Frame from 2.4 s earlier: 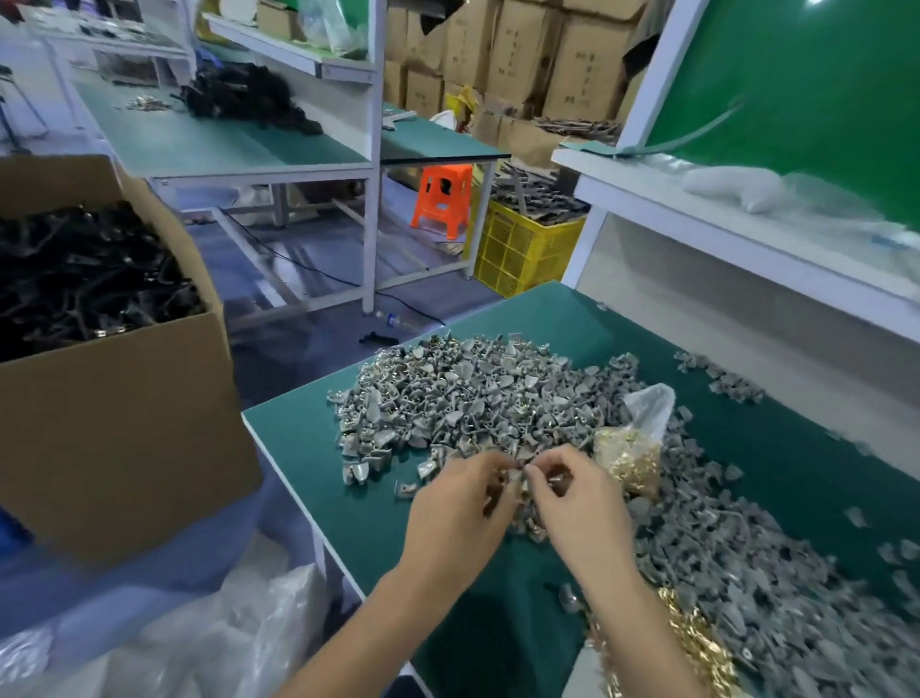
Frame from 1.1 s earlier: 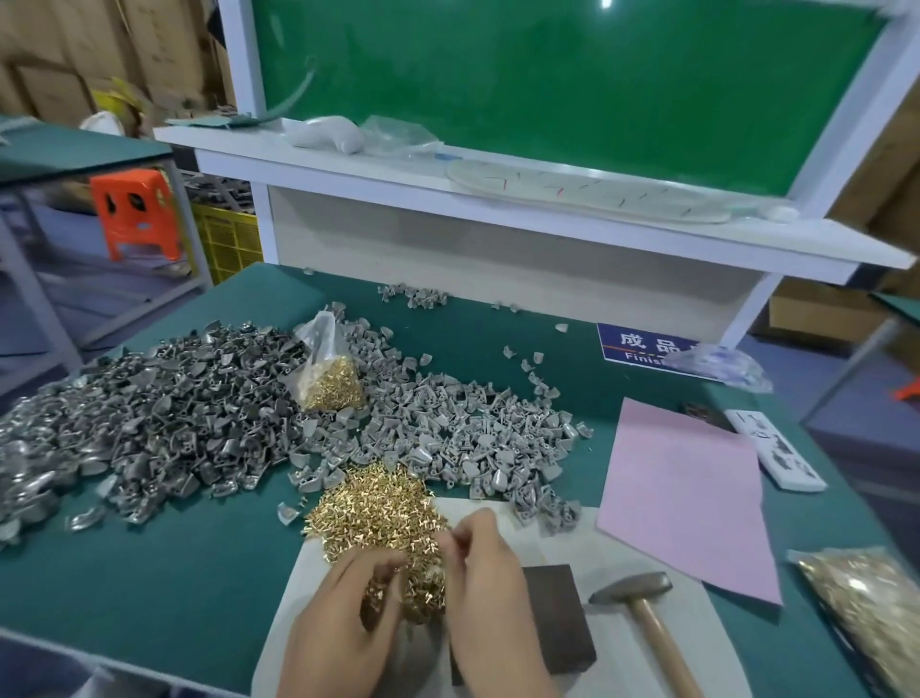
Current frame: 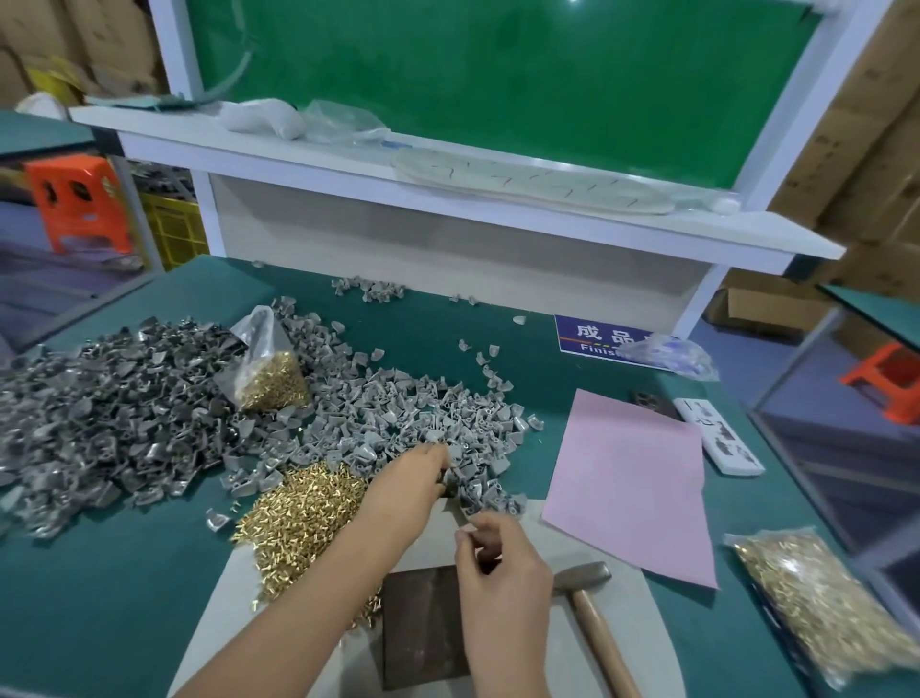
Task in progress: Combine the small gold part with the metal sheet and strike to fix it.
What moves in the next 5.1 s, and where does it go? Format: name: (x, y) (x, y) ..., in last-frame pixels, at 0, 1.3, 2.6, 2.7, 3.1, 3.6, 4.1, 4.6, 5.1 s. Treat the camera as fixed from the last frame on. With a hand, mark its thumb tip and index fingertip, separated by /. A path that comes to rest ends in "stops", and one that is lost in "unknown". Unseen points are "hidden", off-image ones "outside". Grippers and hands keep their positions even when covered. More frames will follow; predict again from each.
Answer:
small gold rivet: (469, 530) (455, 519) (459, 582) (466, 582) (469, 583) (470, 589) (450, 596) (428, 601) (428, 600)
left hand: (440, 479)/(445, 459) (418, 477)/(419, 457) (414, 604)/(410, 612) (410, 607)/(413, 596) (450, 614)/(443, 608) (456, 633)/(458, 601) (428, 618)/(419, 599) (420, 614)/(422, 604) (425, 609)/(420, 598)
right hand: (461, 537)/(464, 524) (459, 537)/(453, 525) (466, 593)/(461, 587) (472, 593)/(465, 590) (475, 591)/(467, 591) (478, 597)/(472, 588) (458, 600)/(451, 598) (434, 591)/(430, 597) (440, 603)/(427, 602)

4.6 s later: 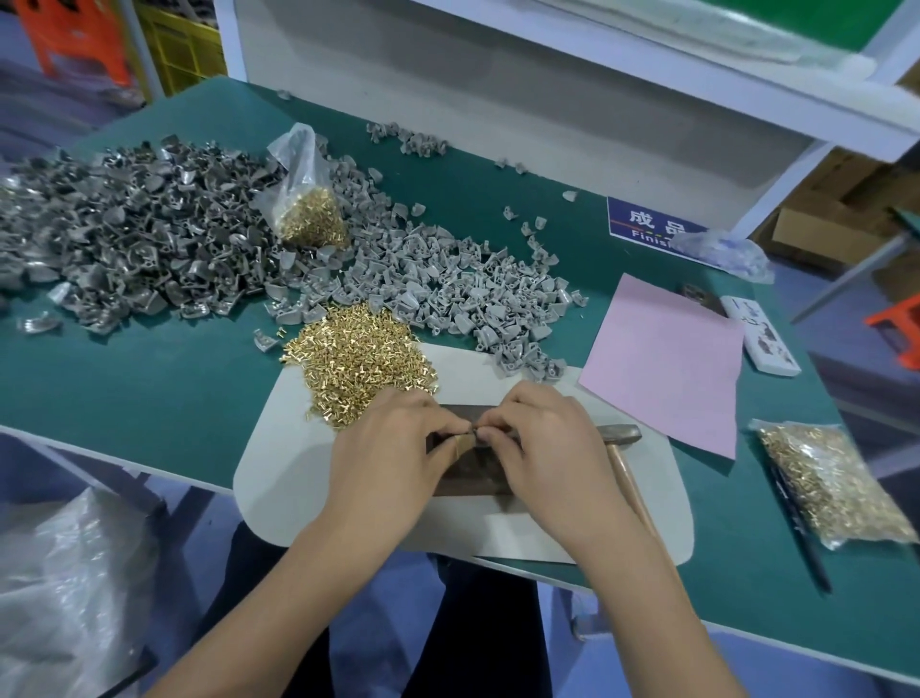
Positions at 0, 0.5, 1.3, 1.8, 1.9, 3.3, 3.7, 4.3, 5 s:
hammer with wooden handle: (647, 518) (647, 518) (652, 516) (600, 531) (611, 526) (632, 495) stops
small gray metal clip: (471, 430) (473, 431) (492, 447) (488, 451) (492, 448) (325, 421) (209, 413) (254, 338) hidden
small gold rivet: (476, 429) (476, 428) (495, 446) (493, 446) (493, 446) hidden hidden hidden hidden
left hand: (467, 439)/(470, 431) (473, 435)/(469, 426) (488, 442)/(484, 440) (484, 444)/(484, 433) (485, 443)/(484, 433) (315, 418)/(323, 414) (194, 423)/(182, 410) (239, 362)/(233, 329) (282, 324)/(288, 322)
right hand: (484, 420)/(477, 427) (487, 432)/(475, 430) (626, 452)/(607, 470) (554, 453)/(536, 445) (558, 447)/(545, 436) (330, 421)/(329, 418) (218, 409)/(224, 410) (296, 354)/(291, 358) (294, 353)/(290, 361)

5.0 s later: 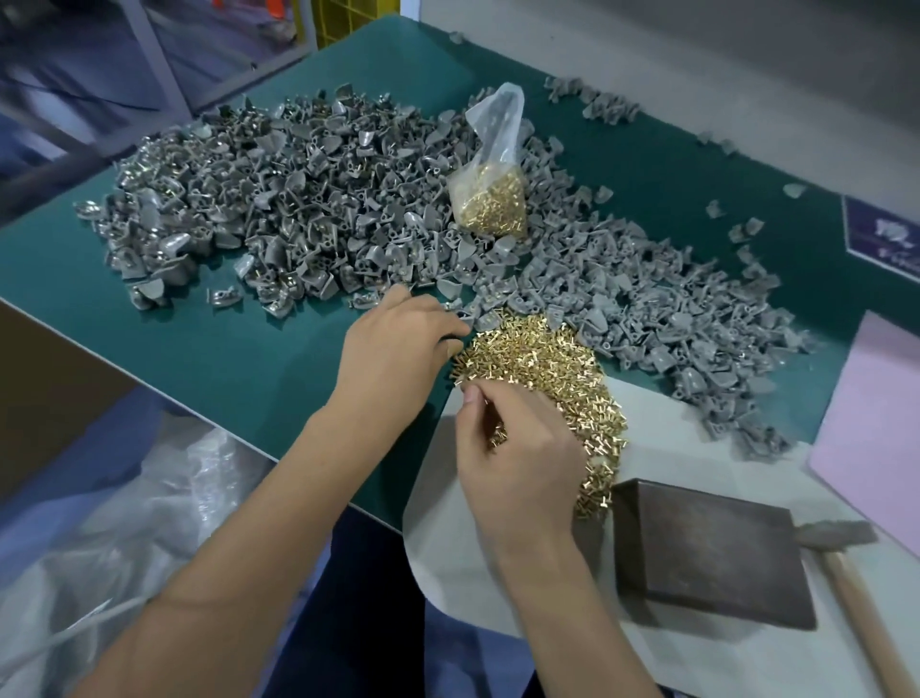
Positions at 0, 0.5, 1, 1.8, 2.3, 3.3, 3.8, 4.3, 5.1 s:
pile of loose gold rivets: (543, 389) (549, 389) (554, 393) (543, 387) (540, 408) stops
left hand: (459, 334)/(463, 330) (452, 367)/(464, 332) (490, 380)/(472, 320) (530, 393)/(515, 355) (447, 398)/(465, 354) (439, 426)/(464, 410) (450, 438)/(482, 417) (444, 399)/(466, 373) (416, 439)/(424, 408)
right hand: (484, 385)/(473, 388) (504, 393)/(483, 402) (509, 412)/(490, 416) (596, 418)/(574, 429) (541, 410)/(523, 401) (484, 357)/(477, 334) (444, 349)/(437, 337) (478, 360)/(471, 364) (535, 438)/(531, 438)

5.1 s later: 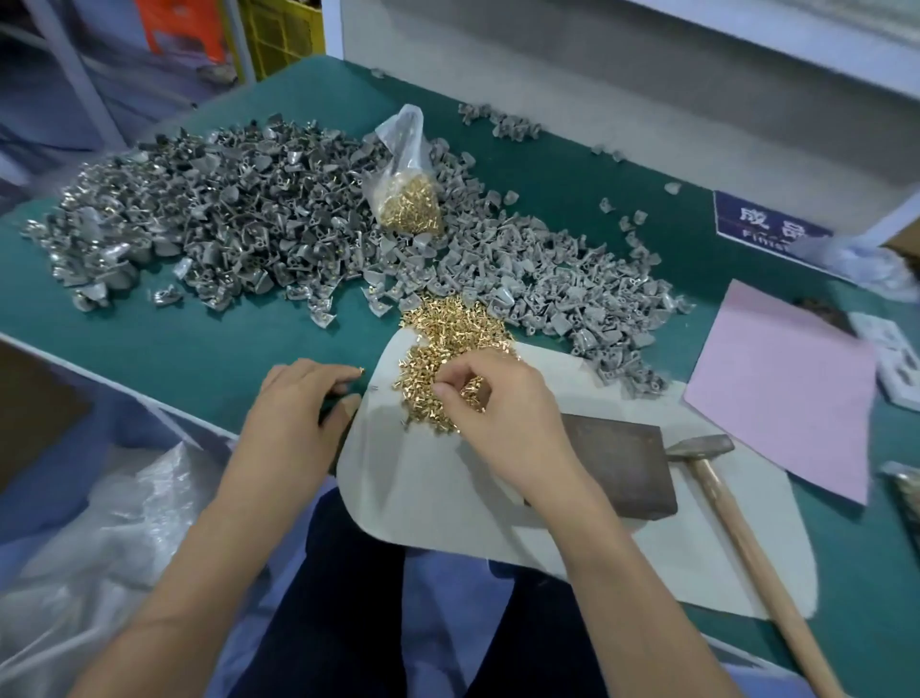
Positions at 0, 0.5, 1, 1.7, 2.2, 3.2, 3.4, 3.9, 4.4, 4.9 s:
small gray metal clip: hidden hidden hidden hidden (637, 387) (599, 461) (592, 459) (587, 452) (584, 451) (587, 460)
small gold rivet: hidden hidden (532, 384) (679, 417) (693, 455) (612, 459) (596, 454) (591, 449) (588, 447) (592, 457)
left hand: (346, 404)/(353, 378) (357, 365)/(368, 366) (429, 393)/(438, 394) (612, 376)/(613, 359) (639, 379)/(635, 371) (582, 466)/(596, 453) (582, 463)/(595, 457) (575, 459)/(582, 464) (579, 458)/(588, 455) (585, 457)/(583, 454)
right hand: (443, 385)/(439, 385) (449, 382)/(444, 383) (540, 385)/(539, 386) (680, 423)/(686, 415) (697, 463)/(709, 458) (619, 455)/(614, 449) (604, 445)/(596, 442) (607, 434)/(585, 438) (598, 448)/(583, 442) (605, 454)/(595, 436)

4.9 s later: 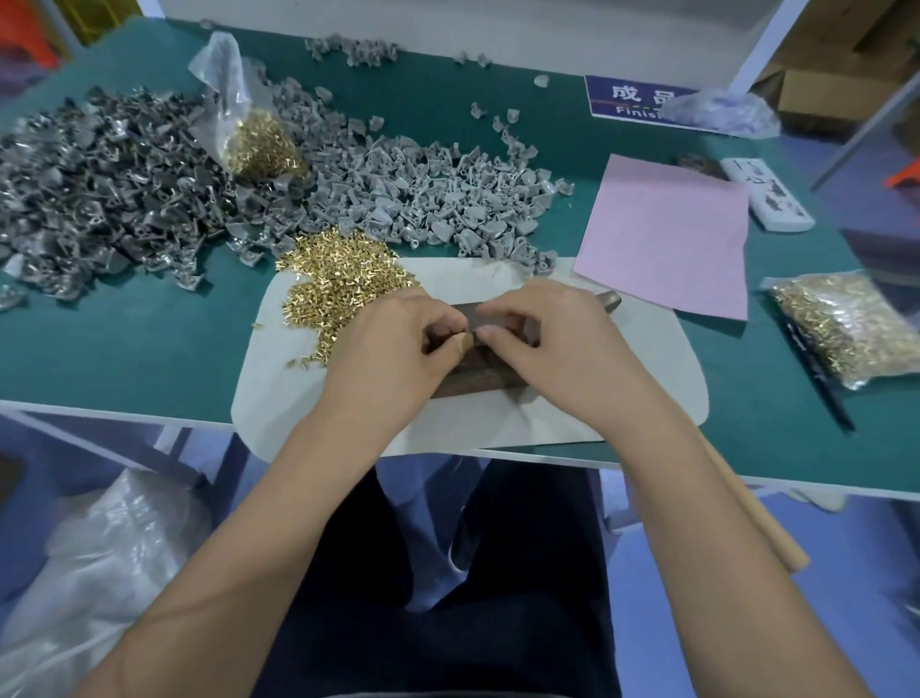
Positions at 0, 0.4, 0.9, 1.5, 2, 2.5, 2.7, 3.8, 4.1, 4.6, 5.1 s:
hammer with wooden handle: (697, 432) (668, 405) (624, 388) (627, 370) (617, 376) (632, 380) (625, 382) (615, 332) stops
small gray metal clip: (471, 337) (491, 344) (490, 345) (500, 343) (500, 344) (498, 345) (497, 344) (228, 352) (172, 320) stops
small gold rivet: (476, 332) (491, 340) (489, 341) (497, 340) (495, 341) (497, 341) (496, 341) hidden hidden hidden hidden
left hand: (469, 335)/(467, 333) (479, 341)/(477, 346) (480, 337)/(471, 337) (483, 333)/(475, 330) (485, 331)/(477, 329) (486, 335)/(476, 331) (486, 336)/(476, 332) (204, 357)/(205, 361) (169, 310)/(126, 288) (278, 235)/(278, 227) (254, 212)/(256, 213)
right hand: (485, 325)/(475, 313) (613, 359)/(628, 350) (557, 359)/(567, 332) (587, 320)/(565, 275) (579, 331)/(560, 285) (585, 330)/(571, 284) (574, 339)/(558, 294) (220, 345)/(211, 347) (240, 306)/(241, 315) (372, 215)/(363, 218) (387, 197)/(370, 188)

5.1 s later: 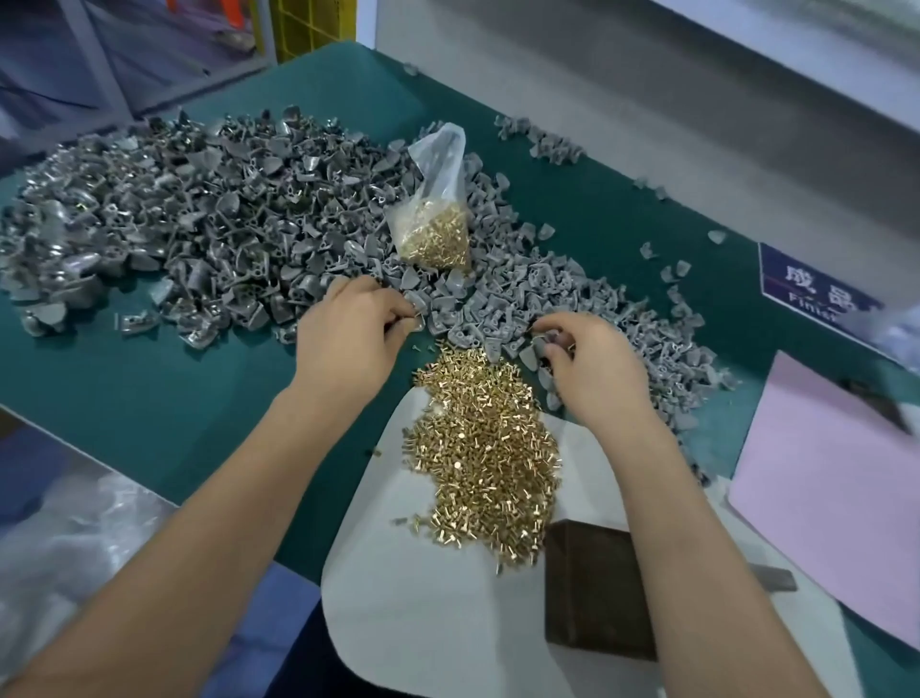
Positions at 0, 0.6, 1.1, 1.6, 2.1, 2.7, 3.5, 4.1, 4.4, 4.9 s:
pile of loose gold rivets: (483, 452) (483, 452) (496, 462) (487, 480) (494, 494) (500, 502) (485, 478) stops
left hand: (412, 311)/(412, 308) (447, 337)/(450, 334) (497, 386)/(482, 336) (492, 395)/(481, 377) (494, 421)/(492, 401) (469, 468)/(505, 438) (546, 631)/(567, 599) (581, 630)/(600, 625) (579, 446)/(588, 428) (598, 410)/(600, 406)
right hand: (549, 337)/(534, 319) (554, 337)/(553, 328) (524, 364)/(507, 356) (514, 393)/(500, 360) (531, 435)/(510, 412) (515, 470)/(498, 462) (673, 484)/(694, 467) (786, 562)/(765, 583) (684, 511)/(676, 489) (675, 495)/(673, 483)

